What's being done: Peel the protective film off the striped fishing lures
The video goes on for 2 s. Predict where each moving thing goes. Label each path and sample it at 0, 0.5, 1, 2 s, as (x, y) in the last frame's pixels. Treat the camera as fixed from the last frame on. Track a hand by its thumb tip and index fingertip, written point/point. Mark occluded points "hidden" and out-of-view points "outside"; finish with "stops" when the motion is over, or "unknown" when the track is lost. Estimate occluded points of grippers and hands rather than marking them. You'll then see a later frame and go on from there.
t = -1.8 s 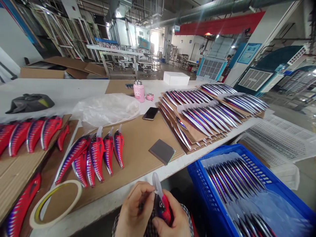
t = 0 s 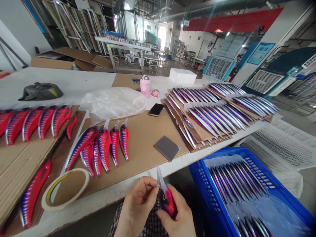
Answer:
left hand: (156, 189)/(155, 187) (156, 189)/(155, 190) (156, 190)/(157, 197) (155, 196)/(155, 204)
right hand: (164, 213)/(166, 187) (164, 218)/(164, 189) (163, 219)/(164, 189) (170, 216)/(166, 191)

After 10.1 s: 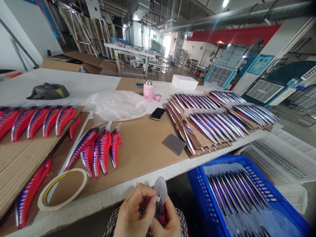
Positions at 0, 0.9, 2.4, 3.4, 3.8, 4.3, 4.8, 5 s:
left hand: (152, 198)/(154, 200) (152, 202)/(154, 204) (156, 202)/(158, 199) (156, 198)/(158, 194) stops
right hand: (145, 221)/(154, 191) (146, 220)/(156, 193) (148, 217)/(157, 192) (155, 215)/(159, 191) stops

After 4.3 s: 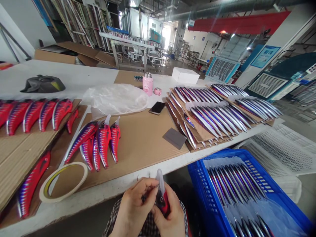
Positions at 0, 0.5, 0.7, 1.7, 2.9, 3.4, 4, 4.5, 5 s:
red and purple striped fishing lure: (163, 199) (163, 200) (164, 200) (163, 201) (163, 200) (162, 198) (132, 193) (125, 202) (130, 194)
gray sanding sponge: (175, 138) (175, 138) (175, 138) (175, 138) (175, 138) (175, 138) (175, 138) (170, 136) (154, 171)
left hand: (154, 190)/(158, 187) (155, 189)/(159, 187) (155, 190)/(159, 187) (156, 191)/(158, 190) (154, 190)/(154, 196) (154, 184)/(155, 184) (128, 203)/(124, 180) (118, 211)/(128, 185) (116, 216)/(134, 188)
right hand: (155, 205)/(161, 185) (155, 205)/(160, 185) (155, 206)/(160, 185) (156, 210)/(160, 186) (155, 208)/(159, 185) (152, 214)/(154, 184) (147, 187)/(145, 174) (170, 140)/(172, 131) (158, 177)/(151, 163)

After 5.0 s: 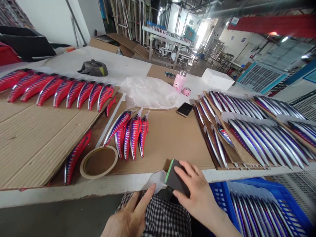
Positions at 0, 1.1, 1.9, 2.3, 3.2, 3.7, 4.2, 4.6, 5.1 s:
gray sanding sponge: (177, 178) (169, 179) (170, 177) (169, 177) (170, 176) (171, 175) (172, 175) (168, 182) (169, 179)
right hand: (181, 186)/(175, 168) (173, 189)/(166, 173) stops

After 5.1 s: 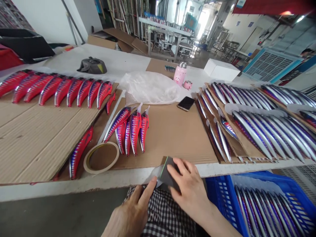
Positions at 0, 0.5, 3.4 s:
red and purple striped fishing lure: (149, 184) (149, 184) (184, 211)
gray sanding sponge: (170, 173) (172, 169) (205, 157)
right hand: (175, 182)/(167, 168) (174, 184)/(167, 169) (174, 221)/(184, 192)

